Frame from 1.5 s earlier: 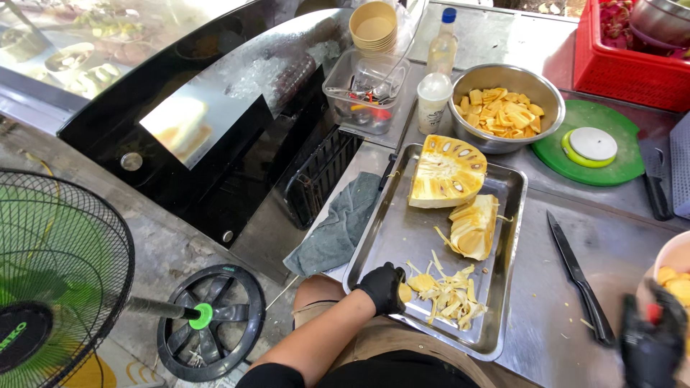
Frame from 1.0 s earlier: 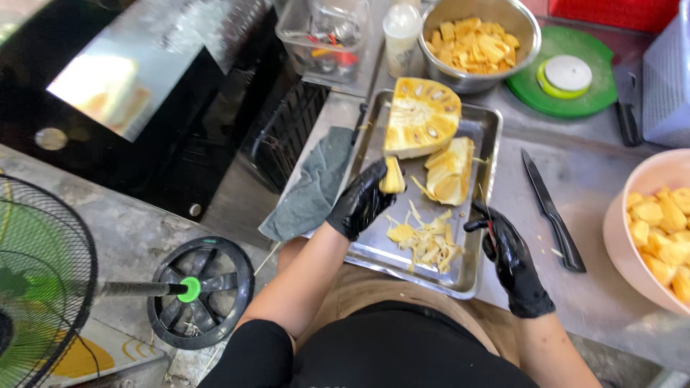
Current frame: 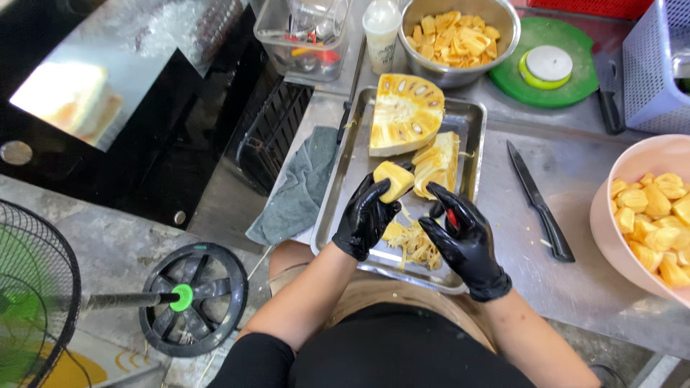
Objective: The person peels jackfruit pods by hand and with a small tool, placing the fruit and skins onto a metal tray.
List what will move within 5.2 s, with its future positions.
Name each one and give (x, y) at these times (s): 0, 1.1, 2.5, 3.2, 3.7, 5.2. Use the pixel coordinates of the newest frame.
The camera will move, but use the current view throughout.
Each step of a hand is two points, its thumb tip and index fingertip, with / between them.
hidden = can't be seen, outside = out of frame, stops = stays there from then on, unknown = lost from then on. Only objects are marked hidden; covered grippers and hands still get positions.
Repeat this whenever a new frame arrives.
small red-handled knife: (450, 216) (477, 195) outside (548, 39) (424, 203) (445, 218)
yellow jackfruit pod: (392, 180) (408, 217) (401, 192) (396, 192) (391, 185) (386, 199)
left hand: (385, 183)/(393, 169) (402, 200)/(419, 199) (390, 166)/(426, 170) (378, 170)/(409, 171) (375, 172)/(400, 163) (367, 176)/(399, 174)
right hand: (422, 225)/(429, 186) (457, 196)/(453, 191) (674, 232)/(675, 222) (552, 47)/(555, 32) (428, 207)/(421, 180) (425, 227)/(425, 204)

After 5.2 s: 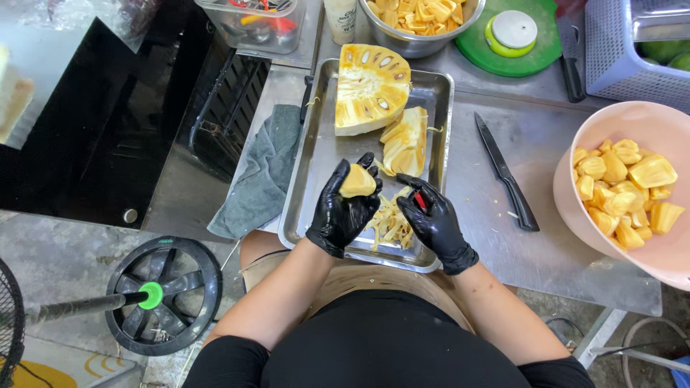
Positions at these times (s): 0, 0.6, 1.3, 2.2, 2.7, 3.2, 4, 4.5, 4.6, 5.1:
small red-handled knife: (418, 199) (397, 189) (396, 200) (419, 206) (385, 198) (404, 196) (428, 193) (432, 201) (432, 203) (415, 202)
yellow jackfruit pod: (357, 182) (366, 187) (369, 187) (351, 177) (360, 180) (362, 177) (396, 186) (395, 192) (396, 194) (383, 204)
left hand: (336, 159)/(369, 155) (349, 166)/(379, 162) (357, 173)/(376, 162) (330, 160)/(359, 154) (350, 169)/(362, 158) (353, 171)/(361, 156) (383, 202)/(370, 155) (395, 211)/(394, 190) (394, 212)/(394, 192) (378, 205)/(385, 175)
right hand: (399, 209)/(398, 186) (396, 209)/(384, 183) (386, 203)/(381, 185) (397, 216)/(399, 207) (387, 205)/(382, 174) (424, 183)/(416, 172) (407, 202)/(406, 187) (409, 209)/(409, 192) (409, 209)/(408, 194) (401, 201)/(391, 186)

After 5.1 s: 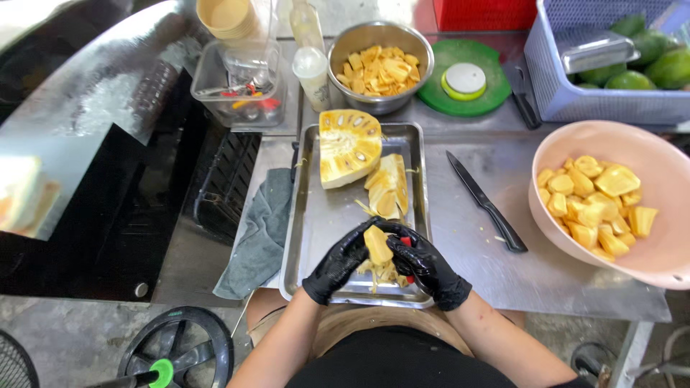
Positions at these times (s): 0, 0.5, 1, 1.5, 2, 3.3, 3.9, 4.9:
small red-handled knife: (406, 241) (413, 227) (413, 245) (399, 250) (395, 254) (393, 238) (402, 226) (408, 240)
yellow jackfruit pod: (377, 245) (383, 229) (361, 219) (356, 211) (364, 221) (368, 229) (375, 229) (366, 237)
left hand: (372, 247)/(377, 218) (378, 239)/(387, 219) (352, 215)/(362, 206) (364, 222)/(356, 191) (370, 234)/(363, 198) (368, 244)/(375, 230) (367, 238)/(377, 235) (366, 251)/(371, 244)
right hand: (393, 241)/(383, 228) (401, 230)/(396, 215) (414, 229)/(395, 220) (408, 241)/(384, 221) (395, 243)/(375, 219) (378, 246)/(377, 225) (389, 234)/(387, 219) (400, 249)/(398, 221)

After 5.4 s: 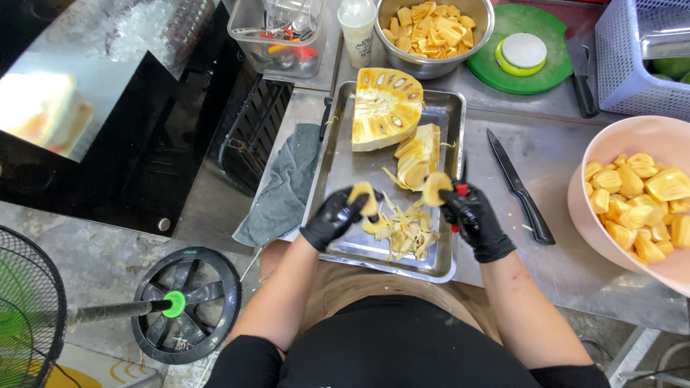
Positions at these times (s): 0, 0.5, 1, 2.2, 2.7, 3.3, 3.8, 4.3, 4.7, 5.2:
small red-handled knife: (461, 191) (439, 168) hidden (422, 202) (432, 201) (434, 198) (425, 197) (410, 195) (410, 197) hidden
yellow jackfruit pod: (436, 189) (410, 165) hidden hidden hidden hidden hidden hidden hidden hidden
small jackfruit wedge with rind: (418, 155) (418, 155) (418, 155) (407, 188) (408, 189) (400, 191) (392, 194) stops
yellow jackfruit pod: hidden hidden hidden hidden hidden (365, 179) (367, 162) (381, 175) (383, 182) (387, 208)
left hand: (372, 202)/(382, 204) (371, 191)/(370, 166) (389, 191)/(385, 172) (402, 189)/(399, 166) (396, 187)/(391, 171) (359, 169)/(366, 173) (357, 165)/(365, 152) (376, 181)/(382, 166) (373, 184)/(381, 170) (377, 207)/(392, 183)
right hand: (434, 197)/(429, 195) (422, 159)/(422, 152) (462, 53)/(462, 49) (398, 219)/(422, 172) (417, 223)/(424, 178) (418, 216)/(422, 175) (421, 203)/(416, 175) (409, 202)/(409, 169) (410, 204)/(404, 168) (412, 196)/(405, 172)

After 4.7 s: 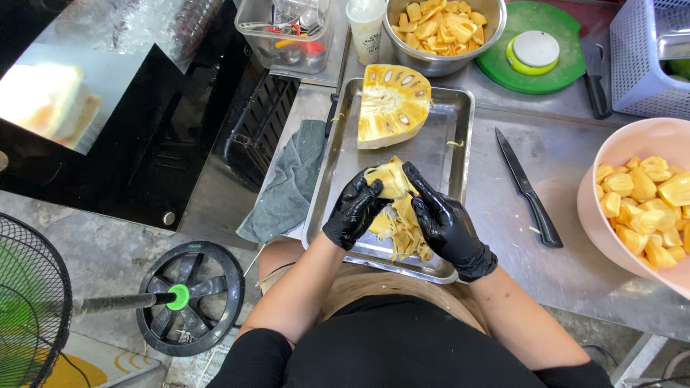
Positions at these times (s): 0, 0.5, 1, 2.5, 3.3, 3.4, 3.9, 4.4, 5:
small red-handled knife: (415, 194) hidden hidden hidden (394, 192) (396, 193) (403, 195) (410, 197) (415, 204)
yellow jackfruit pod: (388, 179) (391, 205) (378, 197) (370, 186) (382, 193) (380, 191) (376, 189) (376, 192) (357, 174)
left hand: (378, 181)/(386, 167) (381, 204)/(397, 180) (372, 207)/(386, 181) (381, 196)/(378, 170) (390, 201)/(390, 177) (389, 202)/(389, 179) (389, 204)/(389, 175) (388, 208)/(381, 176) (350, 168)/(367, 161)
right hand: (415, 201)/(410, 165) (417, 193)/(410, 169) (448, 187)/(443, 174) (412, 214)/(408, 185) (400, 202)/(393, 171) (402, 202)/(395, 171) (418, 194)/(410, 174) (390, 203)/(391, 189) (404, 204)/(398, 200)

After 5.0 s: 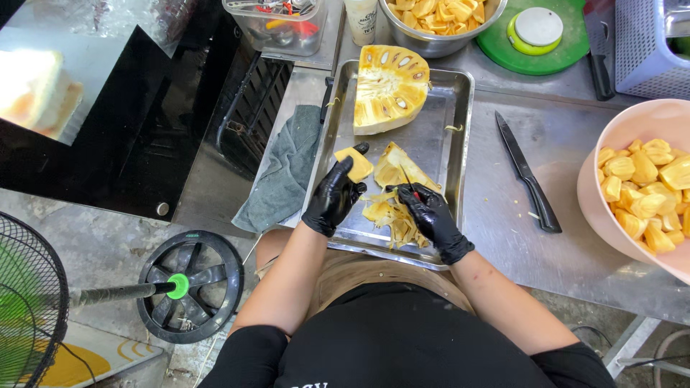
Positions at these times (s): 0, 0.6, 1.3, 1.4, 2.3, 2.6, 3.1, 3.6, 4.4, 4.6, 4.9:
small red-handled knife: (414, 194) (411, 199) (422, 192) (424, 190) (417, 189) (429, 175) (440, 177) (415, 205) (389, 190) (392, 193) (385, 200)
yellow jackfruit pod: (354, 164) (349, 161) (362, 172) (369, 177) (374, 179) (382, 176) (393, 179) (321, 155) (350, 169) (352, 177) (360, 187)
left hand: (347, 158)/(364, 149) (341, 162)/(347, 149) (372, 184)/(374, 158) (375, 187)/(377, 162) (382, 190)/(382, 170) (384, 188)/(383, 166) (390, 192)/(390, 166) (296, 140)/(332, 127) (368, 190)/(348, 143) (373, 187)/(355, 144) (372, 198)/(366, 155)
right hand: (403, 194)/(397, 190) (397, 198)/(395, 194) (398, 200)/(399, 191) (397, 196)/(395, 183) (394, 191)/(395, 181) (403, 184)/(401, 178) (421, 179)/(423, 179) (403, 214)/(410, 210) (392, 198)/(383, 169) (395, 200)/(384, 172) (390, 210)/(377, 182)

